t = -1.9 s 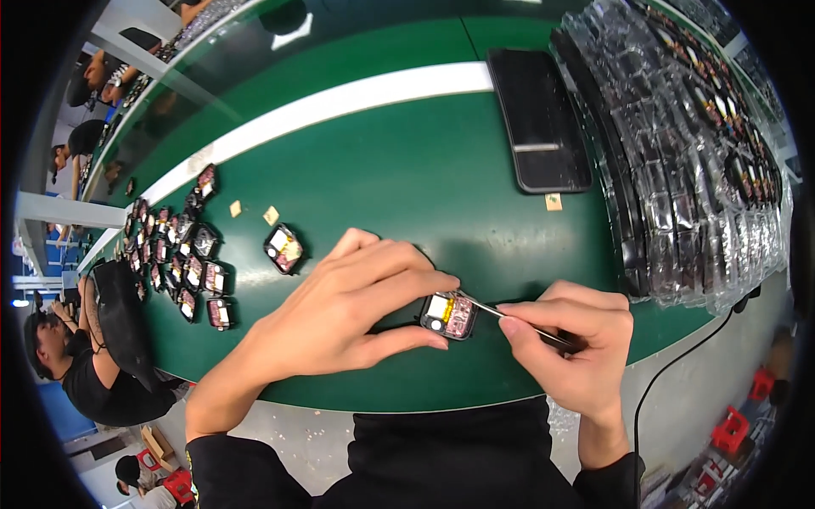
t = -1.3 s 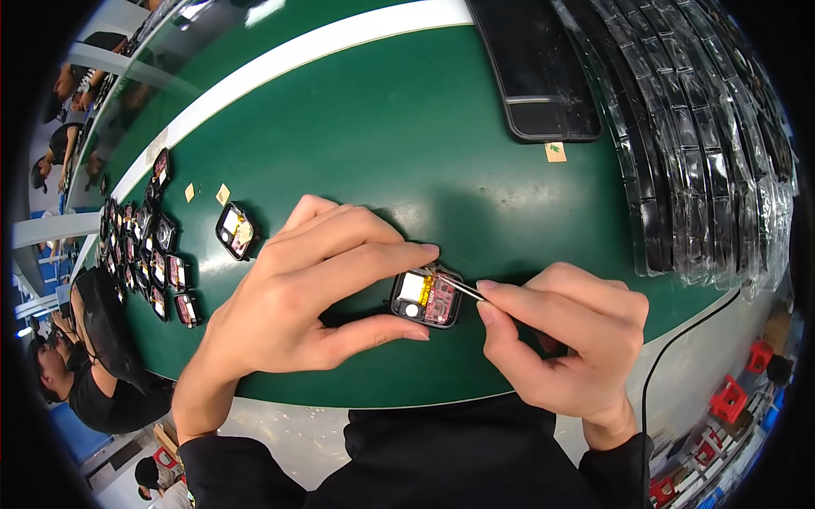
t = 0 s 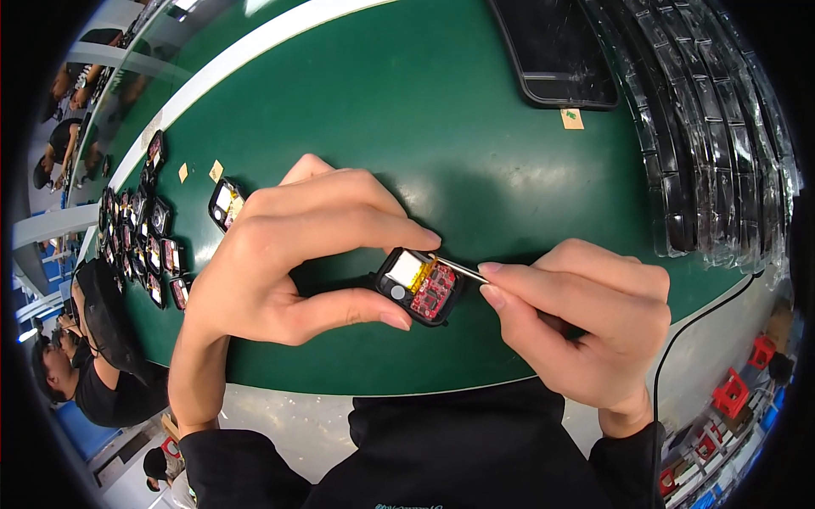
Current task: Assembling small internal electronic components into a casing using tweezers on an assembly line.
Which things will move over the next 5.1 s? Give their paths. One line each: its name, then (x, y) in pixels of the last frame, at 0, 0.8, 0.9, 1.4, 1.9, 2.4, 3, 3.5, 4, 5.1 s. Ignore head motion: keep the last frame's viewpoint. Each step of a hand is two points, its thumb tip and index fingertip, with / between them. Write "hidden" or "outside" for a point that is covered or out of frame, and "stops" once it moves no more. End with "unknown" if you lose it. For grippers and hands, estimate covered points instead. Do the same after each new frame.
metal tweezers: (479, 276) (473, 280) (473, 280) (467, 277) (469, 277) (465, 277) (541, 264) (538, 237) (548, 254) (485, 294)
open black smartwatch casing with red board: (419, 286) (416, 290) (415, 290) (416, 282) (413, 278) (410, 276) (386, 261) (745, 87) (757, 97) (757, 97)
open black smartwatch casing with tan sticker: (228, 205) (228, 205) (228, 205) (228, 205) (228, 205) (228, 205) (228, 205) (228, 205) (228, 205) (400, 288)
left hand: (397, 349)/(411, 238) (400, 351)/(412, 251) (399, 354)/(411, 255) (400, 343)/(411, 248) (394, 332)/(412, 244) (393, 330)/(410, 244) (375, 291)/(384, 232) unknown
right hand: (503, 284)/(490, 266) (503, 289)/(486, 269) (502, 286)/(486, 270) (492, 285)/(478, 275) (497, 289)/(491, 278) (490, 285)/(476, 275) (521, 254)/(527, 224) (522, 240)/(519, 216) (532, 249)/(535, 223) (473, 290)/(466, 279)

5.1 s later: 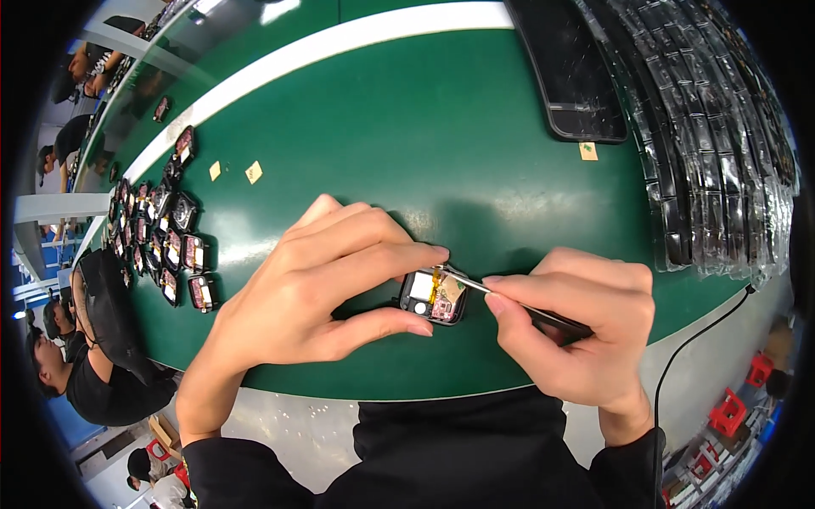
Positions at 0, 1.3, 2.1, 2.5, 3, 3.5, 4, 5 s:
metal tweezers: (509, 302) (474, 294) (475, 300) (469, 300) (547, 281) (527, 252) (539, 265) (553, 256)
open black smartwatch casing with tan sticker: (433, 295) (423, 307) (418, 310) (417, 310) (401, 283) hidden hidden hidden
open black smartwatch casing with red board: hidden hidden hidden hidden hidden hidden (180, 33) (267, 310)
left hand: (419, 340)/(433, 258) (406, 360)/(416, 263) (409, 361)/(411, 273) (408, 361)/(409, 274) (390, 318)/(408, 253) unknown
right hand: (497, 299)/(494, 288) (494, 302)/(485, 284) (502, 304)/(485, 288) (493, 305)/(478, 293) (529, 272)/(536, 249) (517, 254)/(515, 230) (525, 259)/(523, 242) (545, 263)/(552, 237)

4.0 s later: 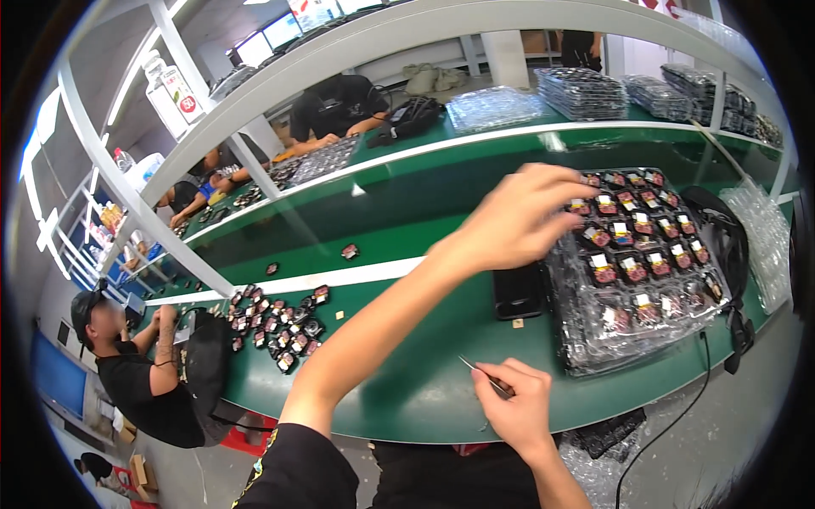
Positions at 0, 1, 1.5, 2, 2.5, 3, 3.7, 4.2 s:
metal tweezers: (486, 377) (496, 373) (480, 386) (465, 388) (461, 384) (456, 387) (453, 387) (492, 389)
open black smartwatch casing with red board: (349, 252) (388, 332) (416, 346) (420, 358) (423, 357) (421, 365) (421, 365) (518, 315)
left hand: (573, 224)/(590, 193) (435, 391)/(441, 333) (428, 400)/(438, 361) (423, 409)/(438, 369) (428, 408)/(436, 367) (416, 410)/(431, 373) (417, 408)/(430, 372) (475, 380)/(498, 320)
right hand: (478, 373)/(478, 366) (493, 378)/(494, 364) (480, 387)/(478, 369) (470, 393)/(464, 379) (469, 392)/(463, 373) (469, 393)/(462, 379) (466, 396)/(460, 382) (470, 372)/(473, 360)

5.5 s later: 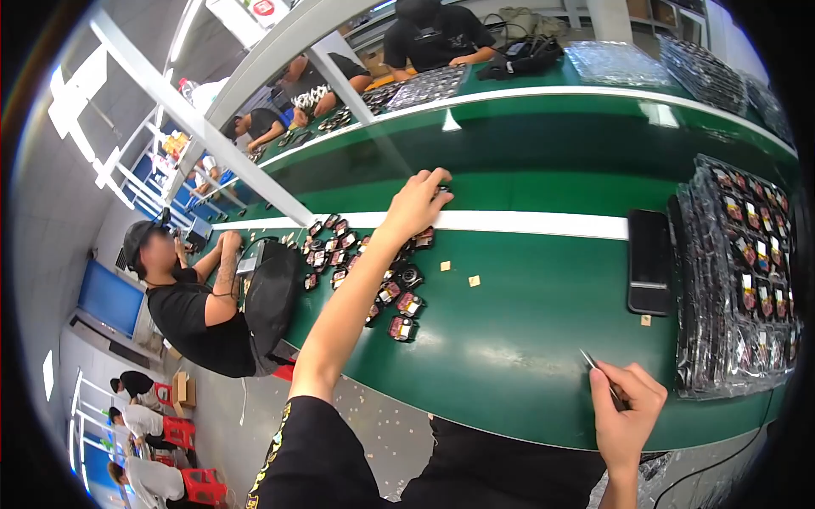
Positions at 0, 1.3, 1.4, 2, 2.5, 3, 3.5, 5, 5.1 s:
metal tweezers: (601, 375) (584, 390) (583, 390) (572, 380) (572, 378) (568, 382) (565, 382) (598, 374) (604, 373)
open black smartwatch casing with red board: (441, 191) (551, 371) (550, 372) (550, 371) (552, 369) (544, 372) (543, 374) (643, 322) (747, 339)
left hand: (443, 199)/(443, 179) (526, 394)/(554, 356) (527, 394)/(554, 356) (526, 398)/(548, 352) (526, 392)/(551, 352) (524, 395)/(545, 356) (522, 398)/(541, 361) (610, 347)/(632, 287) (712, 355)/(737, 300)
right hand: (596, 373)/(599, 363) (582, 392)/(584, 380) (582, 392)/(584, 379) (578, 391)/(581, 375) (578, 391)/(579, 371) (577, 391)/(575, 376) (576, 392)/(574, 377) (593, 368)/(598, 356) (597, 365)/(601, 355)

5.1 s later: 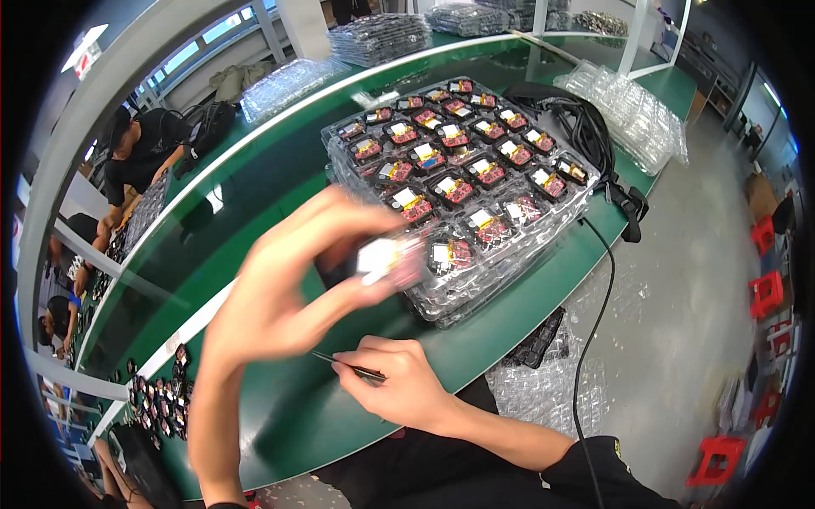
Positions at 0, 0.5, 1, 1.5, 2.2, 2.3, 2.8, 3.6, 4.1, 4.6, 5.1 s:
metal tweezers: (350, 368) (359, 370) (354, 374) (353, 374) (347, 403) (344, 401) (334, 396) (334, 405) (336, 405) (332, 407) (347, 381)
open black smartwatch casing with red board: (388, 262) (513, 201) stops
open black smartwatch casing with red board: hidden hidden (215, 442) (294, 408) (322, 411) (320, 412) (318, 411) (316, 419) (317, 420) (315, 421) (299, 414)
left hand: (383, 299)/(381, 229) (323, 314)/(336, 269) (228, 450)/(203, 430) (304, 430)/(289, 383) (331, 439)/(311, 392) (331, 439)/(311, 392) (331, 440)/(305, 393) (326, 451)/(308, 403) (328, 450)/(309, 406) (328, 450)/(307, 406) (317, 433)/(297, 396)
right hand: (337, 368)/(332, 359) (344, 369)/(339, 364) (349, 374)/(340, 366) (351, 376)/(342, 365) (349, 404)/(337, 398) (348, 403)/(338, 396) (352, 400)/(336, 389) (352, 404)/(336, 397) (352, 405)/(334, 400) (350, 411)/(338, 404) (336, 382)/(330, 370)

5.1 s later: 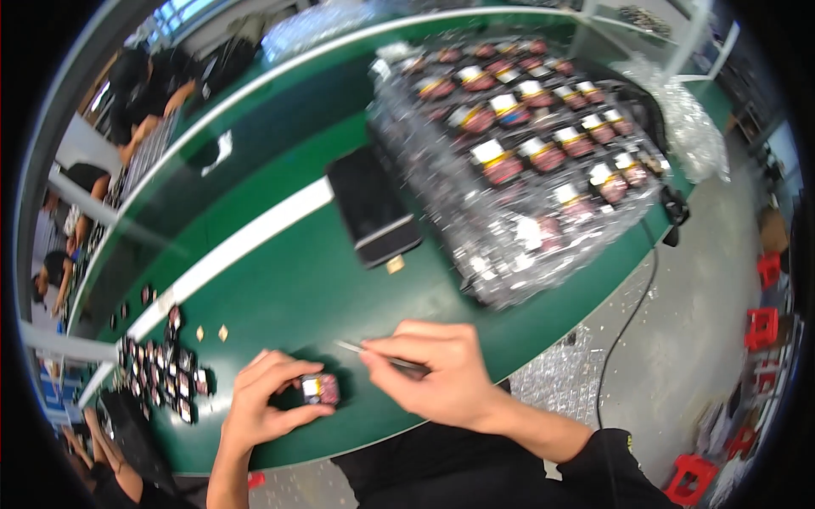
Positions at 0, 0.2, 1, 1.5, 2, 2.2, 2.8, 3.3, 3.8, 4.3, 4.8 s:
metal tweezers: (385, 359) (401, 362) (388, 357) (405, 345) (392, 352) (387, 353) (381, 368) (366, 363) (359, 368) (362, 372) (362, 373)
open black smartwatch casing with red board: (318, 389) (352, 369) (586, 211) (586, 211) hidden hidden hidden hidden hidden hidden hidden
open black smartwatch casing with red board: hidden hidden hidden (242, 274) (328, 350) (329, 354) (344, 376) (340, 374) (334, 379) stops
left hand: (334, 411)/(316, 367) (378, 396)/(358, 324) (195, 258)/(188, 242) (250, 285)/(240, 250) (330, 378)/(320, 327) (331, 385)/(319, 336) (345, 409)/(335, 355) (345, 407)/(333, 351) (332, 413)/(328, 357) (335, 420)/(332, 365) (335, 418)/(330, 370)
right hand: (370, 359)/(365, 344) (372, 355)/(369, 343) (375, 357)/(372, 345) (392, 345)/(389, 333) (383, 351)/(379, 336) (383, 354)/(376, 339) (382, 371)/(370, 361) (383, 370)/(370, 357) (378, 372)/(364, 361) stops

